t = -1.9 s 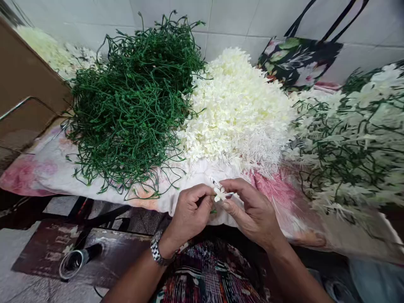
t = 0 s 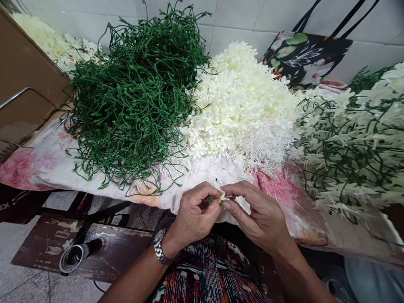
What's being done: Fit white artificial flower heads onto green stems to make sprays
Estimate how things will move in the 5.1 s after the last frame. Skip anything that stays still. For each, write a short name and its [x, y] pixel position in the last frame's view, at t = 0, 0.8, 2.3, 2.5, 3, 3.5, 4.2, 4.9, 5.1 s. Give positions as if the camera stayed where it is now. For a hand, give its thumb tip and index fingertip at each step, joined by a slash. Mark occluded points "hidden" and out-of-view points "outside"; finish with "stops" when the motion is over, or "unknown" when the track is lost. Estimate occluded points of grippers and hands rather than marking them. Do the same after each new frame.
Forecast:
green plastic stem: [209, 199] [217, 210] [228, 220] [227, 220] [227, 218] [218, 190] [206, 185] [213, 185] [213, 186]
white flower head: [222, 198] [228, 200] [232, 203] [232, 203] [232, 201] [231, 191] [224, 189] [230, 182] [226, 189]
left hand: [215, 200]/[221, 207] [216, 204]/[229, 207] [222, 207]/[228, 216] [220, 206]/[228, 215] [218, 206]/[230, 211] [223, 189]/[226, 198] [213, 189]/[213, 195] [219, 185]/[225, 182] [224, 189]/[227, 194]
right hand: [226, 201]/[221, 193] [233, 201]/[230, 200] [236, 202]/[231, 205] [235, 202]/[230, 205] [237, 200]/[229, 204] [239, 192]/[228, 192] [238, 188]/[230, 188] [245, 182]/[235, 180] [238, 190]/[228, 186]

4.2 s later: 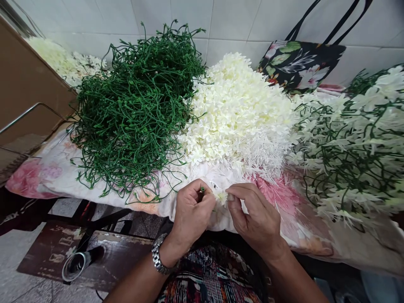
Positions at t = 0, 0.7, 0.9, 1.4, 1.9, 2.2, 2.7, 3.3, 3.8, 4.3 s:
green plastic stem: [203, 193] [210, 193] [210, 193] [204, 199] [216, 211] [216, 216] [213, 211] [215, 207] [213, 210] [212, 214]
white flower head: [221, 197] [226, 189] [222, 197] [222, 201] [230, 200] [225, 204] [219, 203] stops
left hand: [210, 197]/[210, 203] [216, 193]/[221, 190] [220, 197]/[224, 202] [220, 203]/[220, 209] [215, 204]/[228, 204] [212, 208]/[218, 213] [208, 205]/[216, 214] [208, 204]/[216, 210] [208, 204]/[216, 215] [205, 204]/[216, 208]
right hand: [234, 195]/[226, 195] [241, 189]/[231, 188] [234, 198]/[223, 194] [224, 202]/[223, 203] [233, 202]/[232, 208] [232, 205]/[229, 211] [227, 205]/[221, 211] [224, 202]/[220, 210] stops

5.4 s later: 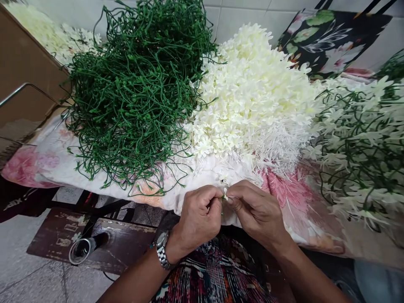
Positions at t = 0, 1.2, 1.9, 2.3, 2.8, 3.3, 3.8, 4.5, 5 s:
green plastic stem: [223, 202] [222, 209] [218, 207] [216, 205] [222, 209] [222, 205] [219, 209] [220, 206] [223, 206]
left hand: [214, 199]/[222, 208] [217, 200]/[224, 209] [216, 199]/[224, 209] [216, 195]/[218, 198] [216, 200]/[221, 206] [217, 197]/[222, 203] [215, 194]/[220, 204] [216, 192]/[217, 200] [216, 193]/[212, 191]
right hand: [232, 195]/[227, 203] [235, 198]/[230, 204] [233, 199]/[229, 204] [242, 198]/[239, 185] [236, 201]/[234, 200] [233, 195]/[229, 199] [229, 192]/[223, 198] [230, 190]/[223, 192] [225, 207]/[223, 210]

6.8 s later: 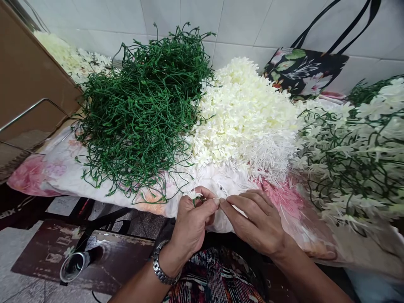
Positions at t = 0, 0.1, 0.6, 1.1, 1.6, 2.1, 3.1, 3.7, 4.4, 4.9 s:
green plastic stem: [199, 199] [199, 199] [198, 191] [204, 196] [211, 201] [209, 202] [215, 205] hidden hidden hidden
white flower head: [193, 195] [192, 195] [184, 190] [195, 193] [204, 196] [202, 198] [206, 202] [207, 205] [214, 217] [214, 216]
white flower head: [222, 201] [221, 198] [215, 190] [227, 196] [237, 203] [237, 203] [239, 207] [235, 201] [236, 208] [235, 201]
thin white stamen piece: hidden hidden hidden [244, 194] [242, 200] [242, 200] [243, 204] [240, 203] [240, 209] [240, 205]
left hand: [224, 197]/[210, 208] [219, 198]/[208, 207] [208, 191]/[202, 198] [226, 194]/[218, 204] [243, 203]/[231, 214] [237, 204]/[224, 216] [236, 208]/[232, 211] [230, 205]/[232, 193] [231, 209]/[234, 200] [229, 209]/[230, 194]
right hand: [226, 212]/[217, 209] [227, 211]/[219, 209] [230, 171]/[230, 180] [244, 195]/[245, 197] [241, 200]/[242, 204] [245, 203]/[244, 206] [246, 206]/[244, 209] [239, 217]/[241, 190] [245, 208]/[240, 213] [236, 219]/[236, 194]

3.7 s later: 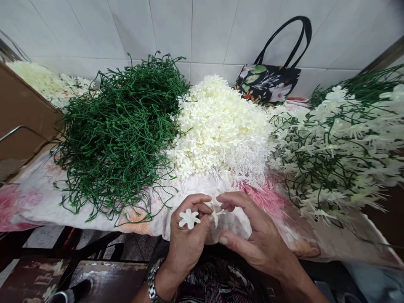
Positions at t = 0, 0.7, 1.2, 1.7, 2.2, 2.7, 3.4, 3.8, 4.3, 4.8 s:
white flower head: [189, 219] [196, 231] [195, 229] [187, 231] [197, 231] [207, 237] [209, 233] [209, 229] [208, 229] [196, 220]
white flower head: [215, 211] [216, 218] [215, 212] [223, 218] [227, 222] [225, 228] [219, 219] [216, 217] stops
left hand: [211, 215]/[211, 203] [212, 220]/[215, 211] [210, 220]/[210, 204] [208, 214]/[214, 219] [212, 221]/[221, 204] [214, 233]/[229, 226] [209, 233]/[205, 239] [208, 229]/[207, 236] [205, 232]/[203, 235] [208, 215]/[211, 222]
right hand: [218, 228]/[218, 200] [224, 217]/[220, 223] [214, 231]/[213, 204] [227, 219]/[226, 225] [230, 221]/[230, 228] [231, 227]/[228, 232] [223, 218]/[222, 226] [221, 217]/[217, 221] [218, 218]/[212, 222] [218, 222]/[213, 218]

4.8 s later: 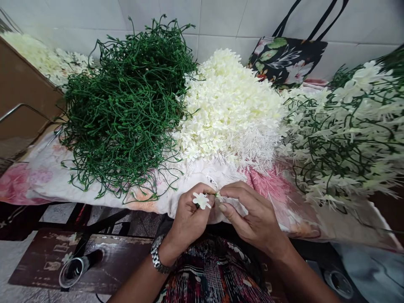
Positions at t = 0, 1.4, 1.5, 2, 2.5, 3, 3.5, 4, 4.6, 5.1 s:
green plastic stem: [213, 198] [208, 195] [209, 196] [209, 197] [210, 198] [211, 198] [212, 198] [201, 200] [215, 199] [213, 196]
white flower head: [201, 200] [196, 197] [196, 198] [196, 196] [198, 198] [197, 199] [204, 202] [199, 193] [206, 197] [206, 193]
left hand: [214, 196]/[217, 202] [212, 196]/[214, 202] [212, 197]/[213, 206] [213, 195]/[212, 205] [212, 197]/[212, 205] [216, 199]/[216, 206] [214, 201]/[215, 212] [218, 199]/[209, 217] [213, 199]/[220, 206] [213, 197]/[220, 204]
right hand: [224, 202]/[219, 198] [227, 199]/[222, 197] [228, 199]/[222, 200] [223, 196]/[219, 198] [221, 198]/[215, 206] [226, 200]/[219, 204] [226, 201]/[218, 207] [227, 207]/[221, 192] [227, 197]/[223, 204] [225, 197]/[221, 203]

